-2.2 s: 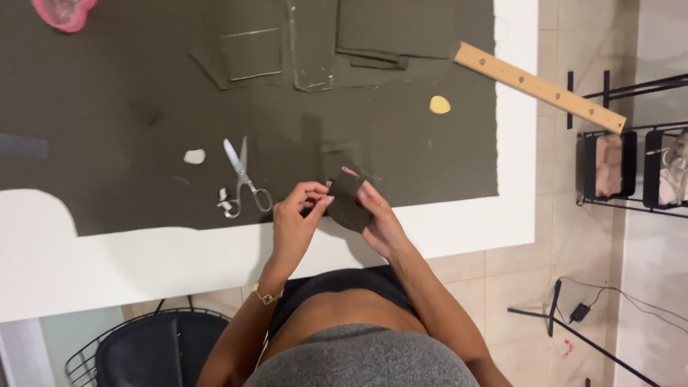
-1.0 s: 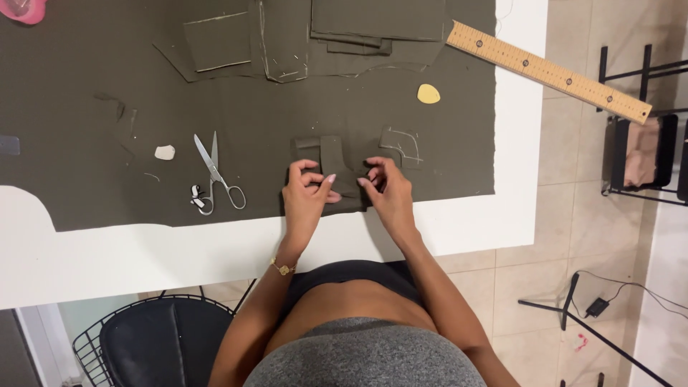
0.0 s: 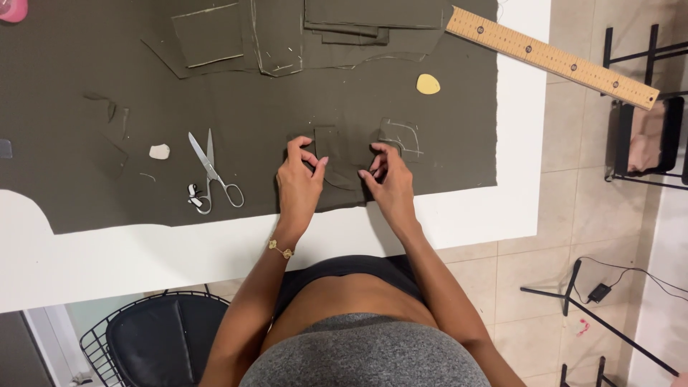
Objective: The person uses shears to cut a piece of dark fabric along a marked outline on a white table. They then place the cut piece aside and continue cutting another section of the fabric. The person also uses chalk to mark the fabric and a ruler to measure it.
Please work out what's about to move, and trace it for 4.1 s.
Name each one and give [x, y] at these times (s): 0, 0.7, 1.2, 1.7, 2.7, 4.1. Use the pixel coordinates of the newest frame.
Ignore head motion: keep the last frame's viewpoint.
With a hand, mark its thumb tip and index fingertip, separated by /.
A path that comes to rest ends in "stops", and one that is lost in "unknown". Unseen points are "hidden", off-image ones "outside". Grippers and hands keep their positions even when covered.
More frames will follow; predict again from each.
small curved dark olive fabric piece: [335, 164] [335, 164] [335, 164] [327, 148] [352, 159] [351, 155]
left hand: [322, 162]/[309, 145] [320, 164]/[324, 154] [318, 167]/[303, 126] [307, 172]/[301, 153] [322, 161]/[322, 148] [312, 164]/[301, 147]
right hand: [363, 173]/[374, 148] [363, 174]/[373, 149] [363, 176]/[372, 152] [331, 185]/[320, 164] [376, 154]/[385, 136] [368, 160]/[367, 141]

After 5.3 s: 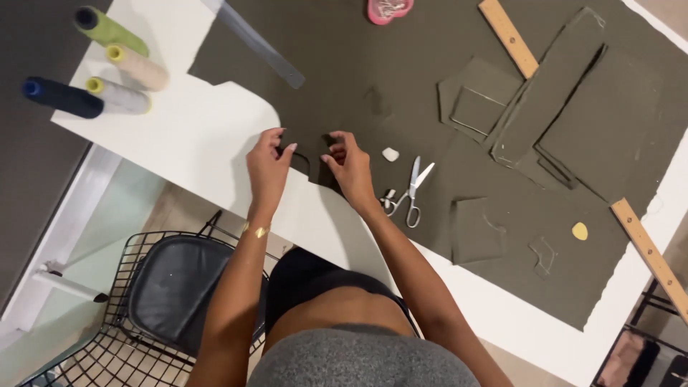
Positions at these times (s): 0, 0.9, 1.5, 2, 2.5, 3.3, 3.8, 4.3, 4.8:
small curved dark olive fabric piece: [306, 156] [313, 149] [323, 155] [315, 147] [304, 147] [307, 147] [306, 146] [301, 130] [301, 130]
left hand: [293, 145]/[282, 132] [298, 144]/[292, 116] [292, 169]/[300, 165] [298, 146]/[293, 142] [275, 158]/[283, 148] [310, 186]/[308, 158] [307, 181]/[307, 155] [309, 181]/[310, 156] [337, 177]/[330, 145]
right hand: [325, 156]/[334, 136] [347, 134]/[362, 102] [354, 129]/[356, 121] [334, 145]/[351, 118] [325, 150]/[337, 126] [321, 142]/[325, 136] [323, 145]/[328, 137] [379, 156]/[391, 136] [381, 158]/[396, 147]

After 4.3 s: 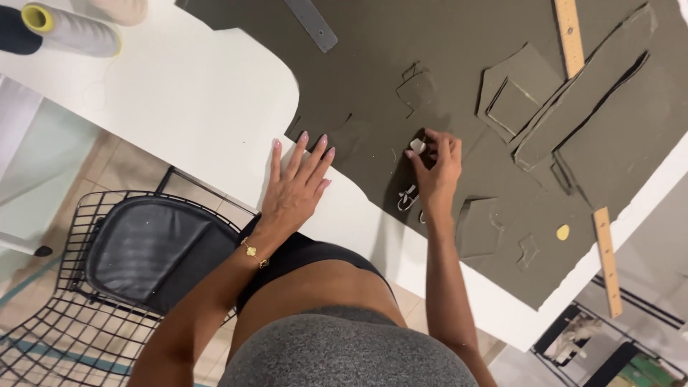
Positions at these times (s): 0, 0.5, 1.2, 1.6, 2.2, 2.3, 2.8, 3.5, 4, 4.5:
white tailor's chalk: [417, 145] [417, 148] [369, 121] [365, 121] [396, 124] [404, 129] [374, 122] [381, 132] [377, 136] [365, 151]
left hand: [331, 177]/[337, 149] [362, 175]/[361, 139] [363, 171]/[362, 136] [363, 171]/[362, 136] [363, 170]/[364, 137] [363, 163]/[366, 139] [341, 144]/[357, 137] stops
right hand: [408, 153]/[427, 133] [407, 152]/[426, 142] [370, 126]/[368, 119] [367, 127]/[364, 122] [396, 130]/[395, 123] [404, 136]/[408, 129] [371, 127]/[372, 119] [377, 136]/[385, 128] [373, 140]/[381, 133] [360, 158]/[368, 152]

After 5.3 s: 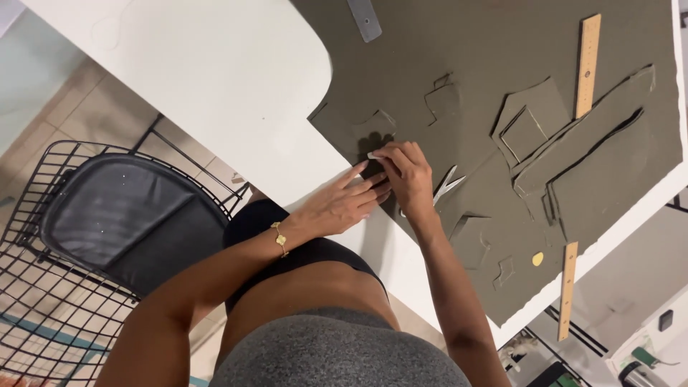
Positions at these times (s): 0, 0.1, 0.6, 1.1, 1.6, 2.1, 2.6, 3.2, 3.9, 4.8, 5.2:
white tailor's chalk: [373, 156] [370, 156] [353, 158] [342, 154] [344, 150] [339, 148] [339, 122] [336, 137] [409, 151] [332, 137] [325, 135]
left hand: [375, 215]/[376, 200] [374, 215]/[373, 201] [371, 213]/[362, 211] [358, 210]/[355, 210] [376, 200]/[374, 184] [374, 203]/[373, 182] [377, 207]/[384, 176] [372, 190]/[372, 162] [371, 193]/[379, 151] [372, 191]/[376, 155] [371, 186]/[373, 160]
right hand: [379, 156]/[375, 153] [375, 157]/[372, 154] [357, 159]/[357, 157] [348, 158]/[348, 154] [344, 160]/[347, 153] [339, 157]/[342, 150] [343, 128]/[341, 121] [337, 145]/[341, 138] [406, 152]/[410, 149] [329, 143]/[334, 136] [326, 140]/[328, 136]

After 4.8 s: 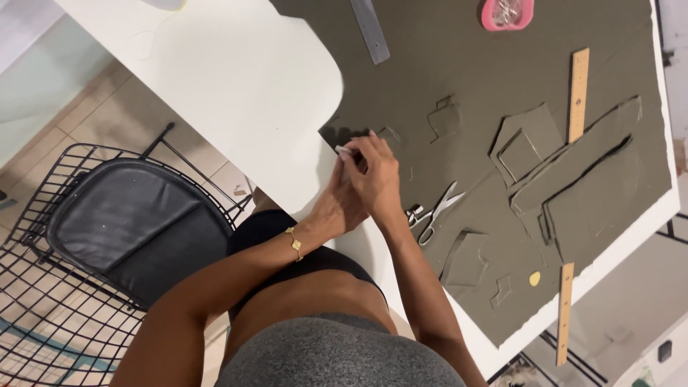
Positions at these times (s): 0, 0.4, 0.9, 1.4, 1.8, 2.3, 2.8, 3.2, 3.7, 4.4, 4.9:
white tailor's chalk: [343, 149] [337, 147] [324, 127] [364, 135] [356, 133] [361, 96] [369, 140] [364, 137] [371, 137] [386, 131] [356, 123]
right hand: [339, 155]/[345, 148] [336, 152]/[339, 148] [321, 129]/[324, 126] [363, 139]/[366, 133] [355, 138]/[357, 135] [360, 97]/[363, 95] [369, 146]/[371, 137] [366, 144]/[367, 136] [371, 142]/[374, 139] [386, 136]/[391, 135] [355, 127]/[357, 119]

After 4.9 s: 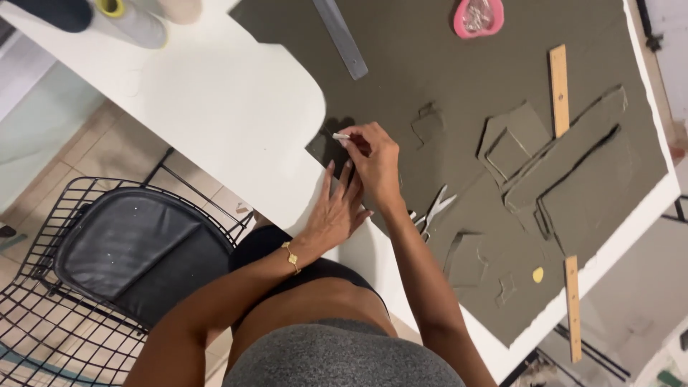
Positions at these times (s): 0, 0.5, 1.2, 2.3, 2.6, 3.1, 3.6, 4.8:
small curved dark olive fabric piece: [333, 153] [333, 153] [333, 153] [333, 153] [333, 153] [350, 156] [379, 69] [379, 69]
white tailor's chalk: [341, 137] [327, 132] [326, 131] [465, 206] [466, 214] stops
silver fabric shears: [432, 213] [432, 213] [432, 213] [432, 213] [432, 213] [409, 215] [366, 242] [330, 203]
left hand: [374, 210]/[366, 177] [359, 190]/[346, 155] [361, 190]/[348, 153] [343, 155]/[346, 127] [346, 163]/[348, 142] [358, 165]/[360, 160] [348, 101]/[355, 66] [349, 182]/[344, 180]
right hand: [340, 141]/[341, 133] [334, 133]/[327, 130] [334, 129]/[327, 131] [469, 212]/[477, 207] [422, 215]/[450, 217] [406, 234]/[418, 231] [382, 254]/[371, 231] [321, 194]/[309, 206]

